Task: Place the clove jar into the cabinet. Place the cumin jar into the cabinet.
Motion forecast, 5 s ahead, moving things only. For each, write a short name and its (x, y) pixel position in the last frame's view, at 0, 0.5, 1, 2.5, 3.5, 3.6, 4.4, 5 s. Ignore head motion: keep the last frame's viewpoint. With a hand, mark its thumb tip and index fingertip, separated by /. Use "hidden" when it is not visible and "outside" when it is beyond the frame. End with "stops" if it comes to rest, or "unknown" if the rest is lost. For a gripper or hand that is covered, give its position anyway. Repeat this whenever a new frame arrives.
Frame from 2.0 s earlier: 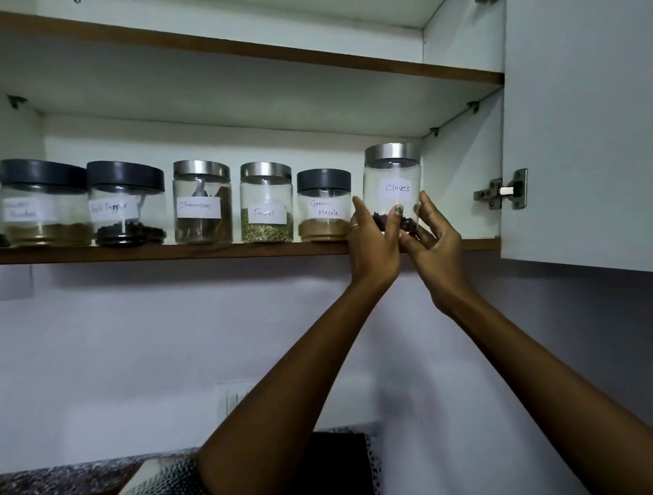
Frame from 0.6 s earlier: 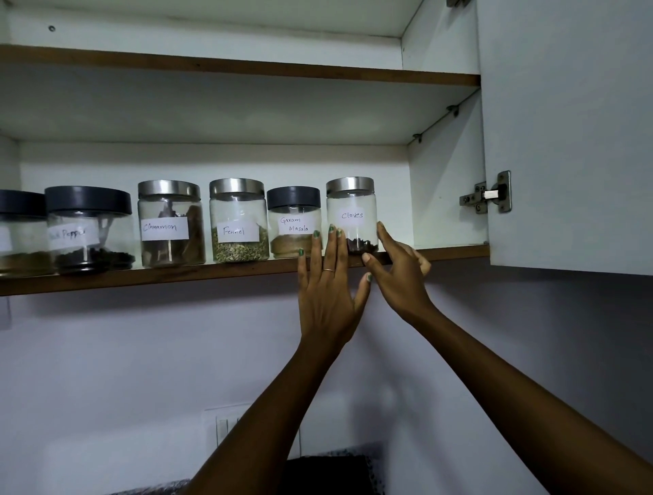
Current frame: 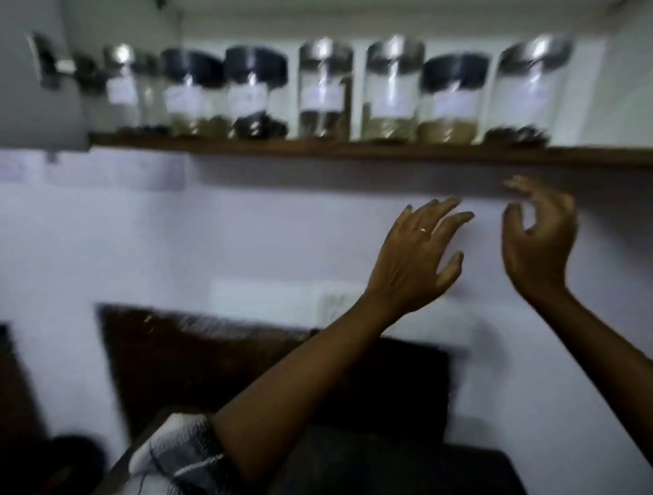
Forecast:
brown spice jar with steel lid, labeled Cinnamon: hidden outside outside (328, 420) (351, 397) (351, 400) (366, 340) (527, 134)
left hand: (457, 254)/(464, 215) (211, 449)/(222, 415) outside (341, 408)/(339, 377) (336, 380)/(362, 372) (336, 384)/(364, 375) (349, 334)/(385, 321) (485, 133)/(492, 147)
right hand: (515, 207)/(505, 183) (259, 392)/(248, 400) outside/(211, 477) (307, 373)/(322, 356) (349, 353)/(355, 335) (361, 358)/(359, 335) (400, 306)/(393, 282) (514, 216)/(569, 146)

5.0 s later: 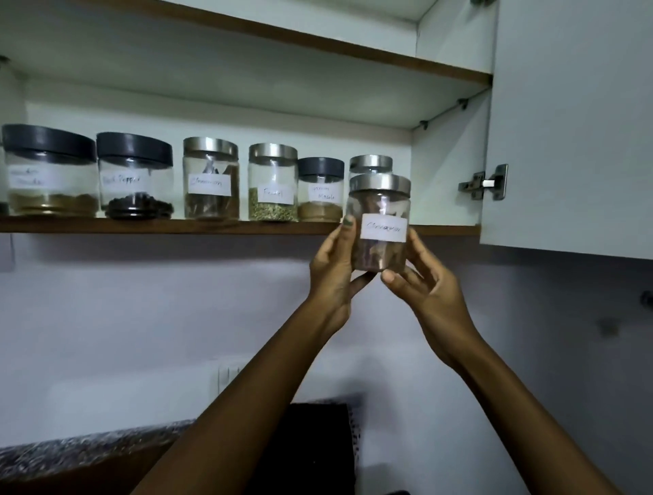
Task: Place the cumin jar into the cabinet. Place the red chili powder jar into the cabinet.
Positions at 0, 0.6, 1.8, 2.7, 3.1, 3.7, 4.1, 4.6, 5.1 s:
brown spice jar with steel lid, labeled Cinnamon: (380, 223) (451, 182) (441, 191) hidden hidden hidden hidden hidden hidden
red chili powder jar: outside outside outside outside outside outside outside outside (243, 418)
left hand: (354, 218)/(360, 223) (414, 205)/(398, 187) (426, 234)/(401, 201) (189, 459)/(200, 424) outside outside outside (170, 494)/(161, 478) (243, 365)/(245, 378)
right hand: (381, 278)/(406, 226) (428, 224)/(453, 185) (419, 227)/(435, 200) (258, 392)/(245, 397) outside outside outside (187, 475)/(177, 465) (255, 367)/(248, 350)

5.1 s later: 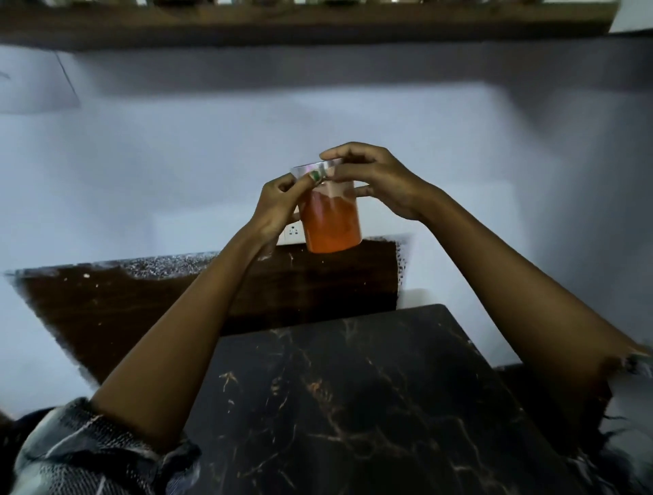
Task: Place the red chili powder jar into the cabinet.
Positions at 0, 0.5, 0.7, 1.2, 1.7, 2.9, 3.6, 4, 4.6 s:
red chili powder jar: (328, 207) (347, 175) (348, 184) (353, 192) (352, 192) (372, 167) outside outside outside
left hand: (318, 173)/(319, 187) (342, 176)/(339, 174) (337, 197)/(340, 197) (341, 210)/(348, 208) (338, 211)/(359, 210) (360, 179)/(367, 176) outside outside outside
right hand: (330, 173)/(320, 161) (335, 135)/(351, 127) (326, 144)/(342, 137) (329, 142)/(339, 150) (348, 148)/(344, 144) (401, 131)/(381, 153) (574, 11)/outside outside outside

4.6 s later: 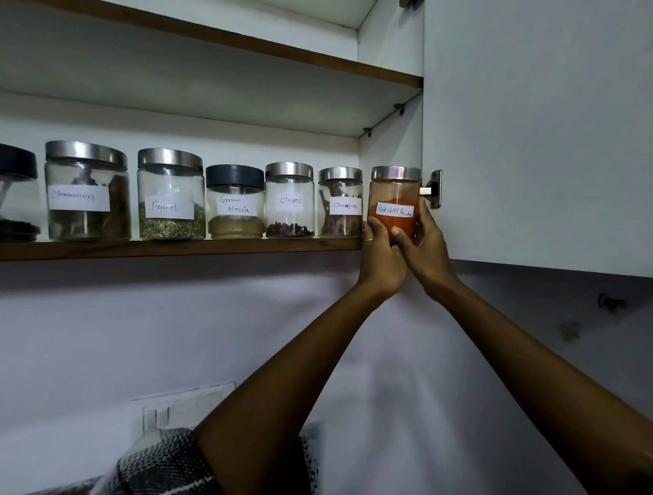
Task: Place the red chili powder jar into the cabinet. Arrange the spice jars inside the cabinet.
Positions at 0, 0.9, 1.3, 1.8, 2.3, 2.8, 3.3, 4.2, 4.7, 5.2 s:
left hand: (398, 240)/(373, 210) (401, 269)/(388, 227) (387, 276)/(376, 238) (305, 247)/(312, 226) outside outside outside outside outside outside
right hand: (392, 225)/(416, 195) (395, 227)/(401, 220) (397, 269)/(403, 239) (306, 244)/(321, 213) (27, 244)/(25, 170) outside outside outside outside outside

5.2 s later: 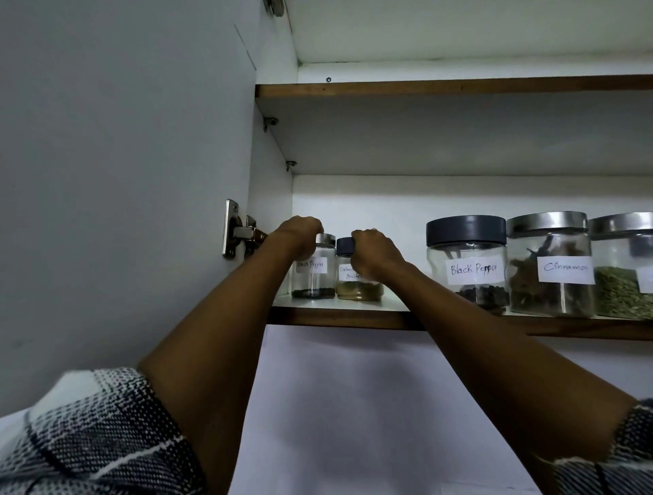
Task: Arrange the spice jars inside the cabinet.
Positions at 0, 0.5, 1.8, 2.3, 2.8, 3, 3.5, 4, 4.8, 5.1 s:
black pepper jar with dark lid: (467, 264) (467, 264) (467, 264) (467, 264) (472, 267) (467, 269) (468, 267) (466, 266) (433, 269) (418, 271)
cinnamon stick jar with steel lid: (550, 263) (550, 263) (550, 263) (550, 263) (551, 264) (550, 267) (545, 268) (536, 266) (488, 269) (466, 270)
left hand: (302, 240)/(318, 228) (298, 253)/(312, 233) (313, 238)/(326, 225) (414, 178)/(417, 178) (506, 203)/(500, 197) (493, 214)/(485, 202) (486, 217)/(481, 208) (472, 219)/(472, 211) (423, 240)/(433, 230) (401, 246)/(417, 234)
right hand: (359, 255)/(357, 247) (360, 267)/(353, 231) (334, 226)/(331, 211) (509, 142)/(478, 146) (640, 222)/(592, 193) (644, 237)/(586, 191) (614, 243)/(572, 218) (583, 241)/(563, 235) (509, 248)/(497, 241) (481, 253)/(472, 246)

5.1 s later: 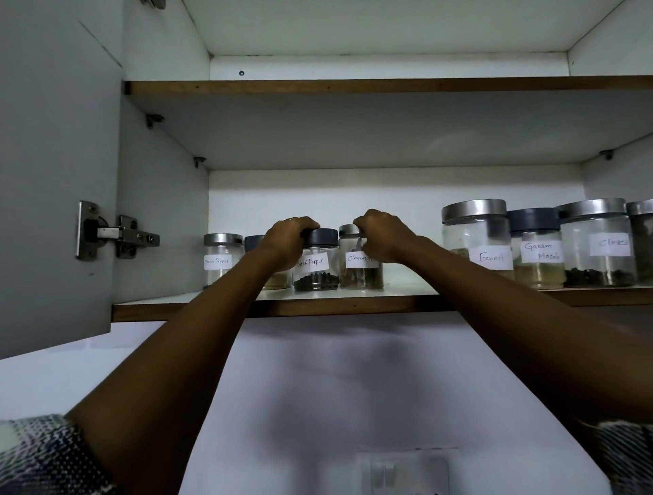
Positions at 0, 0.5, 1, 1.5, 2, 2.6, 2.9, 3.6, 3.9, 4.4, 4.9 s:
fennel jar with steel lid: (477, 242) (477, 242) (477, 242) (477, 242) (477, 242) (490, 247) (486, 247) (455, 250) (438, 252) (409, 255) (395, 256)
garam masala jar with dark lid: (537, 248) (537, 248) (537, 248) (537, 248) (537, 248) (541, 250) (540, 251) (511, 253) (490, 254) (455, 256) (435, 259)
left hand: (297, 238)/(315, 225) (293, 255)/(310, 233) (285, 261)/(304, 220) (327, 228)/(336, 203) (435, 179)/(436, 173) (493, 199)/(488, 188) (490, 201)/(483, 190) (446, 213)/(447, 211) (411, 228)/(430, 219) (391, 242)/(405, 215) (373, 245)/(389, 215)
right hand: (369, 241)/(364, 234) (356, 248)/(348, 240) (356, 251)/(345, 240) (376, 214)/(357, 213) (505, 157)/(479, 170) (582, 211)/(537, 190) (571, 224)/(544, 223) (536, 230)/(511, 228) (510, 236)/(489, 232) (469, 246)/(454, 239) (444, 249)/(435, 242)

